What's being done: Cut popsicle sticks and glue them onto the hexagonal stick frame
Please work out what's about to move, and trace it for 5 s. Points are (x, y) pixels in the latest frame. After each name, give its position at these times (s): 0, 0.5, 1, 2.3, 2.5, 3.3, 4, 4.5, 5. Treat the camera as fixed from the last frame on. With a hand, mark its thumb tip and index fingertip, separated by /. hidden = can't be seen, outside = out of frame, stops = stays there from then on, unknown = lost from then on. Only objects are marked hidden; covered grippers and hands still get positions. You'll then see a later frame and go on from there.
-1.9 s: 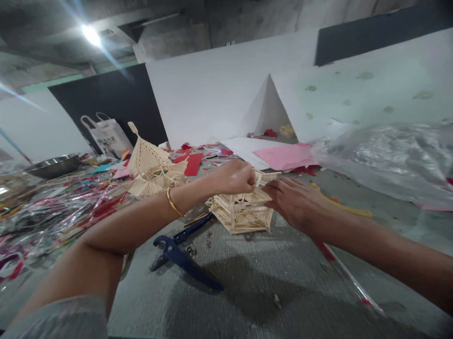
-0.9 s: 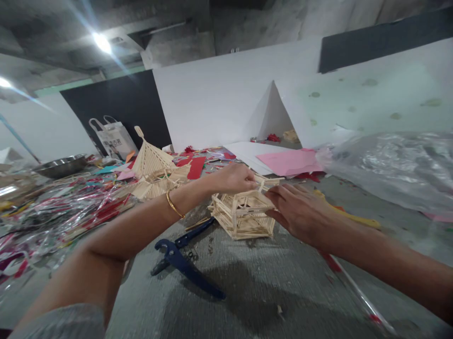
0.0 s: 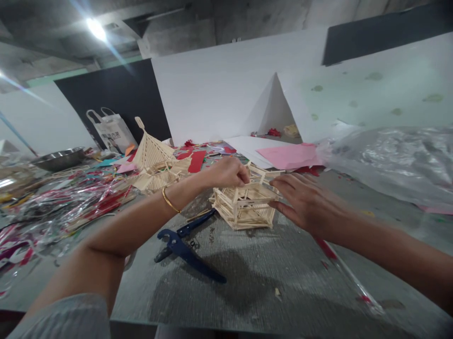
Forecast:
left hand: (240, 184)/(247, 186) (239, 182)/(246, 181) (232, 177)/(238, 179) (164, 239)/(164, 248) (173, 237)/(175, 237) (199, 239)/(202, 241) (192, 203)/(185, 221) (193, 209)/(196, 208) (188, 211)/(190, 213)
right hand: (272, 200)/(271, 191) (263, 181)/(258, 182) (243, 184)/(251, 192) (230, 226)/(232, 220) (228, 222)/(233, 222) (261, 211)/(262, 218) (241, 253)/(241, 248) (191, 238)/(199, 226) (179, 271)/(195, 234)

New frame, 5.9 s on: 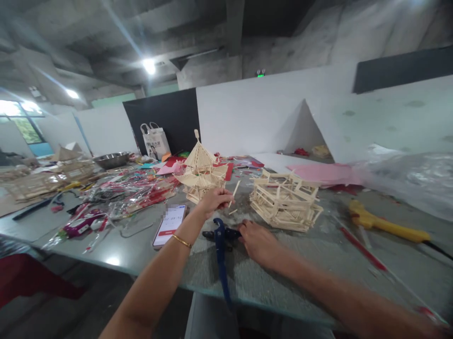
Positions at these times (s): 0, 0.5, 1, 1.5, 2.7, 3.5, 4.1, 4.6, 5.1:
blue-handled cutter: (223, 243) (235, 238) (230, 243) (234, 241) (232, 241) (236, 247) (236, 247) (236, 247) (227, 240)
thin wooden stick: (234, 194) (230, 187) (251, 185) (294, 184) hidden hidden (306, 189) (251, 191) (189, 218)
left hand: (235, 198)/(233, 200) (233, 190)/(231, 193) (255, 191)/(252, 190) (291, 187)/(293, 188) (290, 192)/(294, 194) (290, 192)/(293, 194) (306, 187)/(304, 187) (253, 196)/(250, 198) (191, 216)/(188, 217)
right hand: (247, 236)/(241, 236) (236, 251)/(242, 238) (232, 258)/(235, 235) (227, 254)/(236, 239) (228, 254)/(237, 244) (311, 296)/(297, 270) (425, 254)/(408, 247) (272, 280)/(267, 253) (235, 252)/(242, 247)

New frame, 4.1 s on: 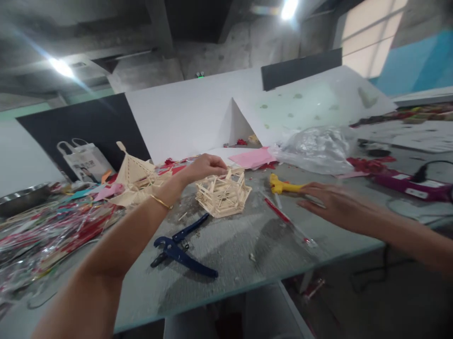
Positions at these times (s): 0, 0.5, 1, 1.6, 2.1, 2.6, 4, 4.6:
blue-handled cutter: (179, 250) (179, 250) (171, 247) (190, 234) (185, 237) (184, 237) (188, 240) (188, 238)
thin wooden stick: (228, 175) (170, 193) (114, 244) (153, 227) (155, 226) (158, 221) (173, 223) (172, 221)
left hand: (226, 174)/(227, 174) (172, 198)/(173, 200) (114, 241)/(114, 242) (155, 231)/(153, 231) (158, 229)/(156, 225) (159, 228)/(156, 224) (164, 234)/(171, 222) (165, 233)/(172, 221)
right hand: (299, 200)/(294, 197) (209, 267)/(207, 244) (180, 256)/(189, 247) (203, 246)/(203, 247) (199, 248)/(198, 249) (198, 247)/(198, 249) (197, 247)/(198, 258) (197, 246)/(198, 251)

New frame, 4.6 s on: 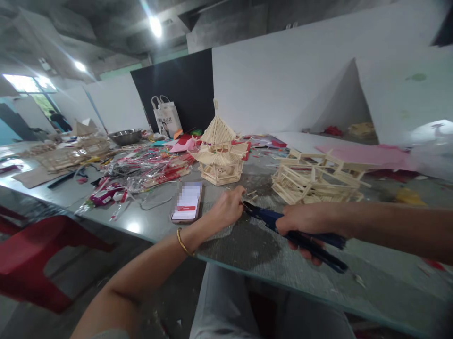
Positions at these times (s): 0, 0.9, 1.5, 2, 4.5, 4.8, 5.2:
blue-handled cutter: (277, 223) (276, 221) (274, 217) (268, 213) (269, 212) (254, 210) (249, 223)
thin wooden stick: (247, 196) (249, 197) (248, 196) (245, 195) (236, 189) (247, 178) (327, 159)
left hand: (238, 204)/(246, 196) (241, 206)/(242, 213) (240, 203)/(240, 207) (237, 201)/(237, 208) (238, 188)/(237, 196) (252, 180)/(247, 184) (330, 160)/(318, 164)
right hand: (282, 234)/(285, 241) (280, 233)/(283, 238) (276, 227)/(280, 234) (264, 220)/(275, 227) (259, 215)/(278, 237) (254, 221)/(261, 213) (255, 250)/(258, 222)

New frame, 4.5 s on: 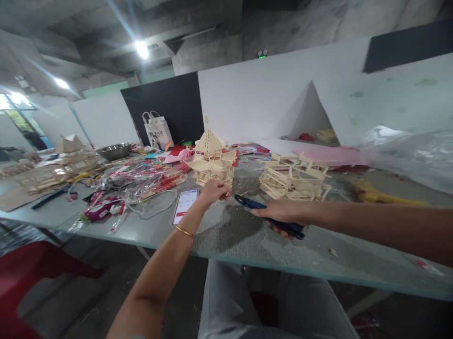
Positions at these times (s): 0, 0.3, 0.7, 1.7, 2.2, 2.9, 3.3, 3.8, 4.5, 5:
blue-handled cutter: (260, 209) (247, 209) (244, 220) (246, 216) stops
thin wooden stick: (229, 191) (238, 179) (297, 159) (300, 170) stops
left hand: (232, 190)/(231, 197) (242, 180)/(239, 184) (299, 160)/(292, 163) (296, 169)/(295, 172) stops
right hand: (251, 210)/(269, 227) (248, 217)/(253, 210) (251, 239)/(251, 216) (309, 246)/(299, 236) stops

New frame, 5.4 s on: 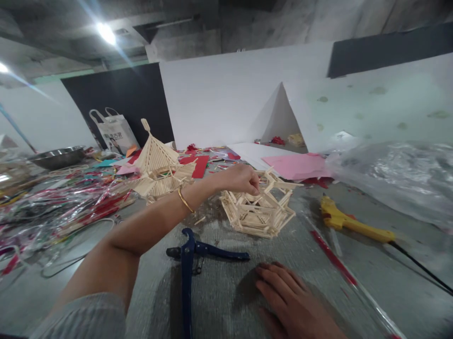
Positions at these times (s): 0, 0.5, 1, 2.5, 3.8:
thin wooden stick: (260, 194) (261, 193) (232, 192) (202, 219) (200, 218)
left hand: (255, 194)/(255, 196) (254, 193)/(256, 195) (227, 193)/(227, 195) (198, 220)/(201, 220) (192, 216)/(193, 217)

